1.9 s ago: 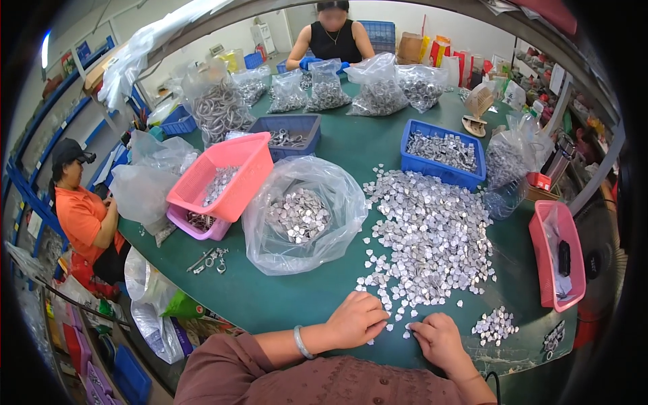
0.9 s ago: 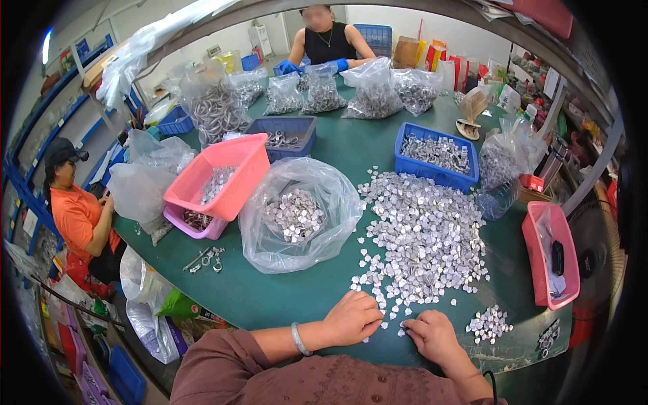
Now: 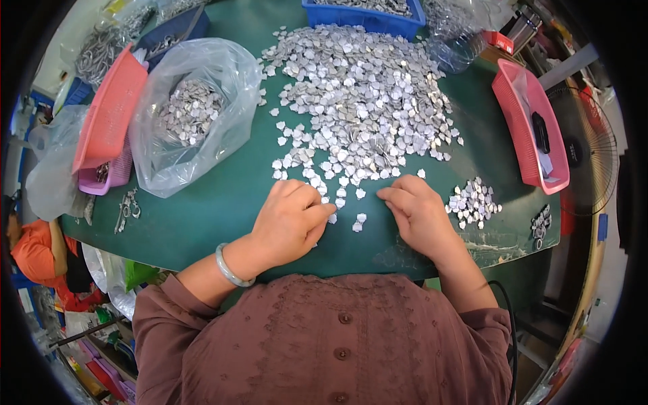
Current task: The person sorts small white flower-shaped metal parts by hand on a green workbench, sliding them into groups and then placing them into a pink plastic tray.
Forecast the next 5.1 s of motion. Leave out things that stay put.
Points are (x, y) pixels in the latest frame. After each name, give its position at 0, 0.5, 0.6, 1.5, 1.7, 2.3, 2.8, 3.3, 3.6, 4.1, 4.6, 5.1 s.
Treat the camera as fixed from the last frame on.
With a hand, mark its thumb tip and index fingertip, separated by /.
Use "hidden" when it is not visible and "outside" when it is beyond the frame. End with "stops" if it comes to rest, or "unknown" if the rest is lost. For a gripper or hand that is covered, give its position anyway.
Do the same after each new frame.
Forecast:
small white flower-shaped metal part: hidden hidden hidden (312, 208) (313, 208) (305, 208) (306, 219) (300, 225) (296, 228) stops
small white flower-shaped metal part: hidden hidden hidden hidden hidden (324, 190) (332, 203) (330, 205) (330, 220) stops
left hand: (320, 219)/(333, 209) (310, 222)/(328, 215) (297, 213)/(316, 204) (280, 215)/(300, 204) (285, 219)/(306, 209) (282, 224)/(303, 210) (295, 222)/(310, 210) (314, 216)/(317, 205) (296, 224)/(313, 212) (291, 208)/(311, 196) (284, 221)/(305, 212) (267, 202)/(280, 192)
right hand: (391, 204)/(380, 194) (375, 210)/(354, 198) (371, 209)/(351, 198) (375, 211)/(356, 199) (369, 220)/(348, 209) (346, 210)/(330, 199) (350, 213)/(342, 204) (344, 208)/(343, 203) (348, 216)/(336, 207) (345, 198)/(330, 189) (326, 199)/(328, 195) (336, 184)/(335, 181)

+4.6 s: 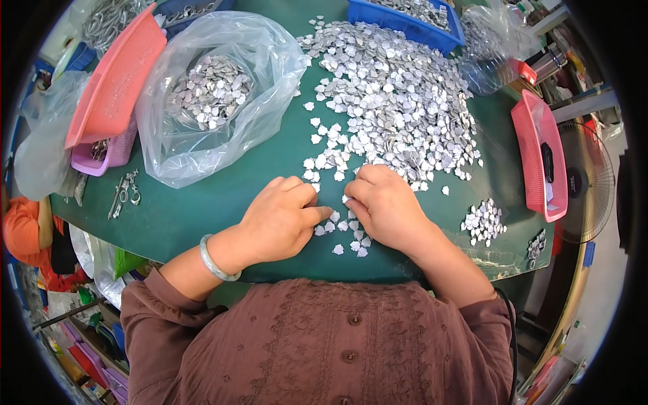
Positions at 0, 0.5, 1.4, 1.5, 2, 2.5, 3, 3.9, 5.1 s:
small white flower-shaped metal part: hidden (351, 186) (340, 177) (340, 193) (340, 201) (340, 201) (340, 201) (340, 201) hidden
left hand: (305, 221)/(329, 213) (289, 199)/(305, 189) (284, 194)/(304, 183) (281, 188)/(298, 176) (297, 183)/(304, 171) (298, 183)/(305, 174) (292, 189)/(304, 179) (296, 178)/(307, 162) (274, 179)/(296, 171)
right hand: (350, 202)/(353, 198) (361, 187)/(361, 184) (365, 199)/(345, 181) (367, 207)/(347, 190) (357, 207)/(343, 197) (343, 190)/(336, 188) (340, 180)/(340, 179) (486, 222)/(490, 220) (356, 192)/(329, 175)

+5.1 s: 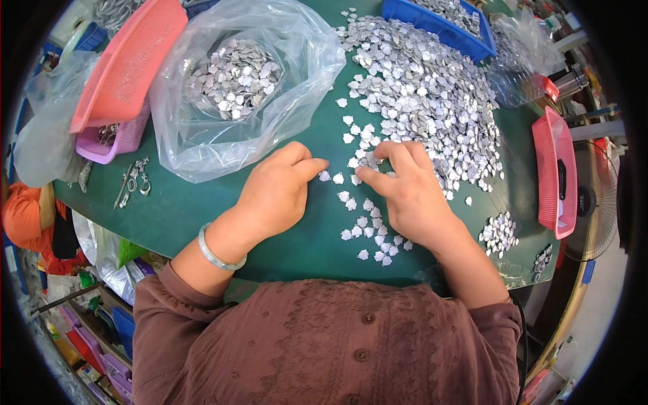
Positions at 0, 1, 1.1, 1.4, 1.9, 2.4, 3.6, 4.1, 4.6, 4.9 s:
left hand: (300, 176)/(324, 169) (310, 177)/(333, 168) (311, 177)/(333, 167) (318, 184)/(345, 173) (326, 182)/(350, 174) (344, 186)/(347, 173) (323, 180)/(346, 177) (322, 180)/(343, 178) (321, 183)/(343, 178) (321, 181)/(344, 173)
right hand: (384, 196)/(359, 176) (383, 203)/(359, 187) (384, 204)/(359, 187) (388, 199)/(366, 180) (396, 180)/(377, 164) (391, 185)/(380, 172) (393, 191)/(374, 174) (397, 189)/(380, 176) (379, 178)/(376, 172) (399, 171)/(387, 159)

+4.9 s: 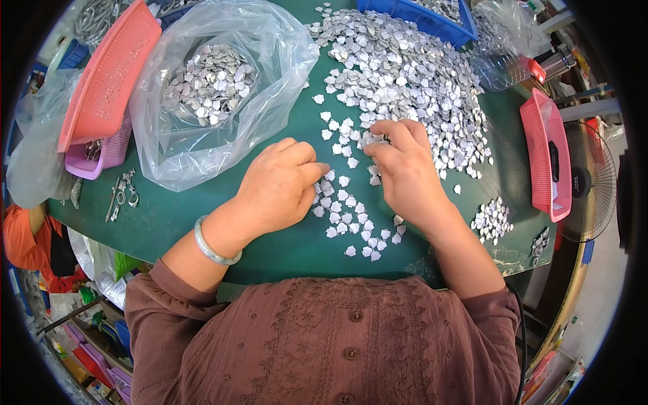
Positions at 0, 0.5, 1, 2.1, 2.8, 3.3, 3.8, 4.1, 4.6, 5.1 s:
left hand: (303, 180)/(326, 170) (307, 171)/(334, 154) (305, 171)/(331, 163) (302, 168)/(334, 160) (312, 185)/(339, 178) (316, 175)/(339, 167) (314, 177)/(345, 168) (311, 178)/(338, 172) (311, 171)/(337, 162) (339, 137)/(341, 129)
right hand: (382, 164)/(369, 153) (375, 172)/(356, 160) (370, 163)/(349, 149) (376, 168)/(367, 161) (384, 172)/(364, 158) (364, 175)/(363, 166) (383, 178)/(376, 167) (380, 180)/(366, 166) (370, 159)/(360, 147) (362, 154)/(363, 149)

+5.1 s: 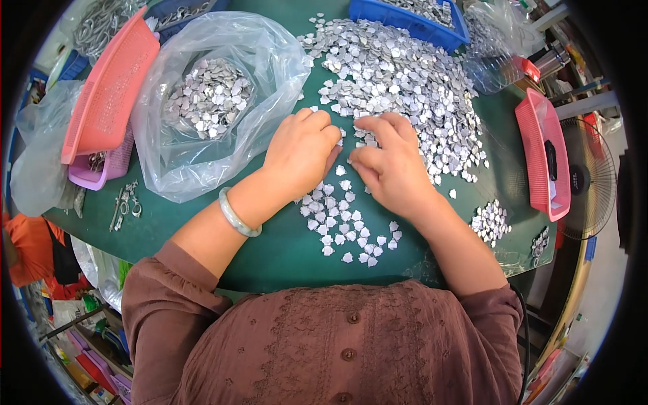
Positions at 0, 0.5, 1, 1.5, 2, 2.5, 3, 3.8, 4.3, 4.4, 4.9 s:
left hand: (335, 147)/(337, 138) (308, 153)/(316, 149) (292, 164)/(316, 160) (304, 162)/(335, 151) (297, 160)/(325, 145) (292, 160)/(323, 133) (325, 190)/(357, 180) (331, 201)/(360, 193) (336, 203)/(364, 194) (333, 196)/(361, 186) (335, 200)/(366, 194)
right hand: (358, 163)/(359, 158) (371, 181)/(362, 173) (379, 188)/(362, 177) (375, 183)/(356, 172) (361, 156)/(339, 144) (401, 161)/(378, 146) (395, 217)/(375, 198) (417, 213)/(403, 198) (403, 215)/(391, 200) (383, 206)/(376, 194) (469, 198)/(469, 197)

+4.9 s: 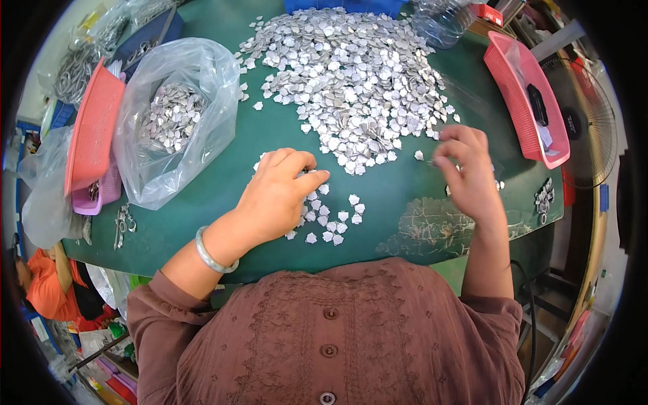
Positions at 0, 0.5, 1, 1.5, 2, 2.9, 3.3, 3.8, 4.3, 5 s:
left hand: (294, 186)/(323, 175) (316, 192)/(345, 182) (322, 172)/(329, 159) (323, 177)/(325, 168) (315, 188)/(333, 179) (315, 191)/(341, 180) (328, 191)/(353, 178) (332, 192)/(358, 183) (336, 177)/(363, 166) (333, 189)/(360, 178)
right hand: (441, 158)/(440, 157) (383, 185)/(366, 173) (363, 177)/(354, 171) (367, 185)/(349, 174) (374, 190)/(355, 180) (378, 179)/(365, 171) (387, 193)/(374, 184) (399, 184)/(381, 169) (399, 184)/(379, 172) (412, 179)/(394, 171)

